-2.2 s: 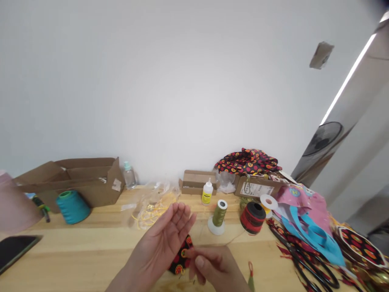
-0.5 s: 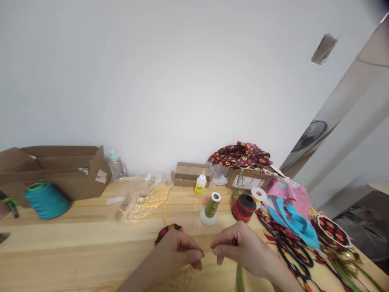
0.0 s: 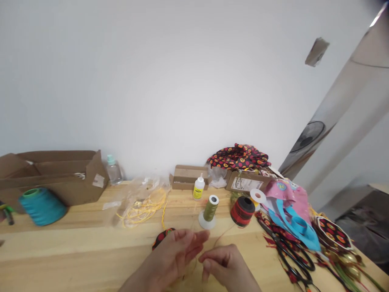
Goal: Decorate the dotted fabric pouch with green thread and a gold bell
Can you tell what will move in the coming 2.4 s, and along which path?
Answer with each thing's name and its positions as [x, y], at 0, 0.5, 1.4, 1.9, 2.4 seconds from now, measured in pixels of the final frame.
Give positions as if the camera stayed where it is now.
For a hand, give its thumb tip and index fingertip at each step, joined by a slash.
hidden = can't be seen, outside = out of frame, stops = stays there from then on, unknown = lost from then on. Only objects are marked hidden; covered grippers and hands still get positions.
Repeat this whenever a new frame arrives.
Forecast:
large black scissors: [289, 250] [289, 250] [280, 242] [283, 234] [325, 242]
thin orange-red thread: [199, 255] [198, 252] [192, 246] [184, 241] [177, 233]
left hand: [194, 233]/[195, 240] [188, 224]/[189, 222] [178, 225]/[175, 223] [173, 229]/[174, 223] [173, 226]/[171, 223]
right hand: [202, 260]/[197, 264] [203, 270]/[197, 265] [290, 249]/[281, 235] [298, 245]/[286, 234] [318, 238]/[315, 229]

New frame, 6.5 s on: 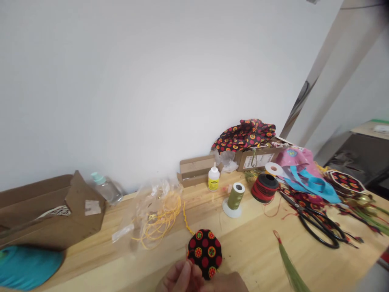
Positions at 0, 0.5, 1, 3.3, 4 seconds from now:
thin orange-red thread: [192, 264] [200, 257] [203, 250] [208, 286] [201, 265]

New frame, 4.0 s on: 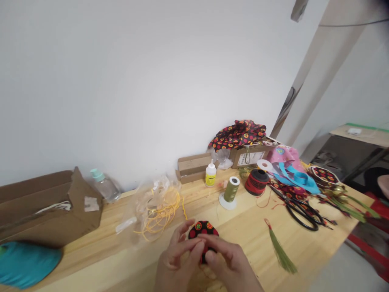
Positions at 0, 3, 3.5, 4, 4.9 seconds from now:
round black dotted fabric pouch: [203, 234] [203, 234] [203, 234] [203, 234] [210, 241]
thin orange-red thread: [204, 247] hidden hidden [243, 276] [230, 215]

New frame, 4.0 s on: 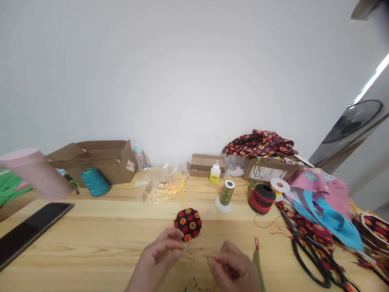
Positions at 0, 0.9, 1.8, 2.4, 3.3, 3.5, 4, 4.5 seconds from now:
round black dotted fabric pouch: [188, 224] [191, 227] [189, 202] [188, 207] [180, 206] [180, 206] [176, 213] [165, 212]
thin orange-red thread: [198, 255] [206, 204] [194, 213] [196, 211] [195, 211] [194, 211] [192, 219] [195, 220]
left hand: [180, 253]/[183, 253] [190, 253]/[203, 216] [182, 207]/[186, 189] [187, 215]/[190, 193] [191, 217]/[192, 208] [191, 213]/[191, 209] [184, 209]/[185, 211] [184, 203]/[186, 207]
right hand: [213, 254]/[208, 260] [207, 204]/[207, 207] [201, 217]/[196, 214] [199, 215]/[195, 212] [198, 213]/[194, 212] [197, 213]/[193, 213] [196, 219]/[193, 223] [203, 214]/[200, 219]

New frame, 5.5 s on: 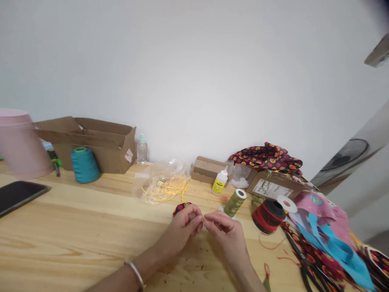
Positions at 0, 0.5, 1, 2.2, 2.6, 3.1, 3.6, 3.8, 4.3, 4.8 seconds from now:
round black dotted fabric pouch: [182, 209] [182, 209] [182, 209] [182, 209] [182, 209] [182, 209] [182, 209] [182, 209] [182, 209] [175, 235]
thin orange-red thread: [203, 218] [205, 224] [205, 223] [208, 220] [208, 215] [206, 221] [205, 221] [191, 249] [177, 271] [176, 230]
left hand: [204, 215]/[202, 222] [202, 218]/[202, 221] [206, 219]/[202, 209] [208, 218]/[209, 235] [205, 217]/[207, 228] [207, 224]/[202, 241] [198, 216]/[199, 228] [205, 235]/[199, 257] [171, 256]/[176, 267] [177, 229]/[180, 231]
right hand: [205, 222]/[202, 220] [212, 223]/[209, 225] [207, 223]/[205, 223] [210, 219]/[209, 228] [214, 214]/[206, 215] [208, 221]/[205, 222] [207, 225]/[209, 228] [193, 249]/[192, 252] [184, 269]/[178, 275] [181, 228]/[178, 233]

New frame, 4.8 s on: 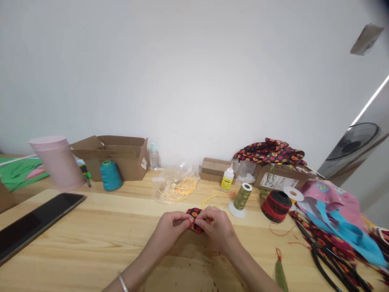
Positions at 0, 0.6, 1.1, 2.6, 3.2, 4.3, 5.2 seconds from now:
round black dotted fabric pouch: [195, 219] [197, 216] [198, 211] [202, 210] [202, 208] [202, 208] [198, 209]
thin orange-red thread: [194, 222] [196, 222] [195, 218] [196, 218] [199, 215] [199, 215] [197, 225]
left hand: [194, 220]/[197, 223] [195, 221]/[196, 224] [195, 212]/[195, 213] [197, 216]/[198, 217] [199, 215]/[201, 217] [200, 213]/[206, 214] [193, 222]/[195, 225]
right hand: [198, 220]/[195, 225] [200, 220]/[198, 225] [200, 221]/[198, 225] [199, 219]/[194, 221] [203, 216]/[199, 219] [204, 214]/[198, 217] [204, 222]/[202, 226]

